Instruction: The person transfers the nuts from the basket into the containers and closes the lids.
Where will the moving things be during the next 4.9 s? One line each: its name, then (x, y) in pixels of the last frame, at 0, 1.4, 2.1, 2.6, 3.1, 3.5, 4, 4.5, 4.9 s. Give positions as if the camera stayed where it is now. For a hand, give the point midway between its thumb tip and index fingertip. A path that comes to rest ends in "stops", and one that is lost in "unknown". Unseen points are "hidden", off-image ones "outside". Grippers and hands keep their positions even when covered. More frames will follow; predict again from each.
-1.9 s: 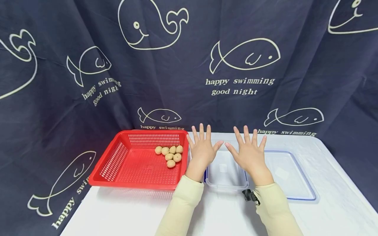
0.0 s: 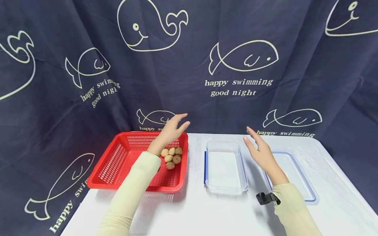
light brown walnut: (158, 152) (158, 152) (158, 152) (157, 152) (157, 151) (157, 148) (159, 145) (164, 138) (173, 132)
left hand: (192, 119) (158, 139) (158, 150) (160, 153) (160, 153) (159, 150) (161, 146) (166, 139) (175, 133)
right hand: (250, 133) (246, 157) stops

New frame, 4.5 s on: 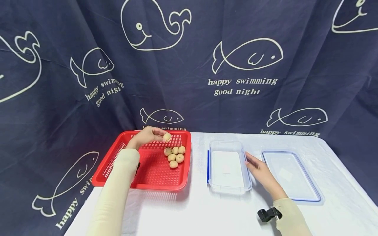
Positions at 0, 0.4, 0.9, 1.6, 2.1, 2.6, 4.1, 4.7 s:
light brown walnut: (167, 137) (176, 132) (192, 126) (218, 124) (232, 126) (235, 132) (236, 161) (238, 166)
left hand: (169, 138) (178, 132) (194, 126) (221, 125) (234, 127) (238, 133) (240, 162) (240, 159)

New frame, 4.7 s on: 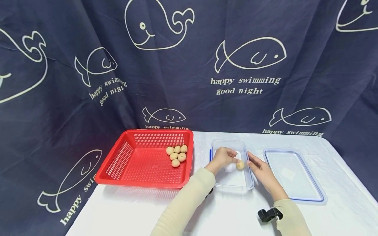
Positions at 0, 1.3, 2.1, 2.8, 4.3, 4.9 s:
left hand: (242, 158) (228, 125) (188, 128) (172, 139) (172, 152) (171, 151)

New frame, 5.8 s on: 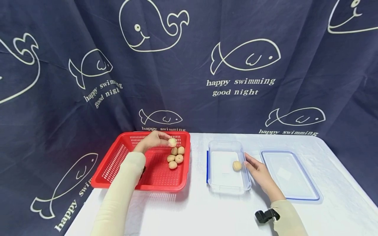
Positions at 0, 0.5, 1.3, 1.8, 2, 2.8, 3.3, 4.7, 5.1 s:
light brown walnut: (172, 142) (180, 136) (201, 125) (222, 121) (229, 122) (237, 154) (237, 167) (238, 182) (238, 182)
left hand: (174, 142) (182, 136) (203, 125) (224, 122) (232, 123) (240, 155) (240, 167) (244, 164) (247, 148)

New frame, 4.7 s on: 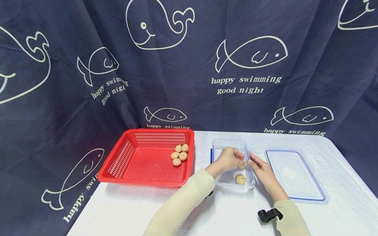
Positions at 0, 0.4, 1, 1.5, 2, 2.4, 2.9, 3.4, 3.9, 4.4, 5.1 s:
light brown walnut: (175, 155) (175, 155) (175, 155) (175, 155) (175, 155) (175, 155) (175, 155) (175, 155) (175, 155) (174, 153) (176, 147)
left hand: (249, 162) (251, 147) (235, 127) (211, 127) (187, 135) (177, 142) (175, 150) (176, 155) (177, 156) (176, 155) (177, 148)

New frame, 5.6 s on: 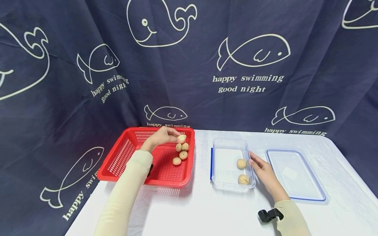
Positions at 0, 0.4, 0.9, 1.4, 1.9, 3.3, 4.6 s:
light brown walnut: (181, 138) (190, 134) (205, 128) (229, 130) (235, 139) (240, 170) (242, 171)
left hand: (183, 139) (192, 135) (208, 130) (232, 132) (238, 141) (243, 172) (250, 152)

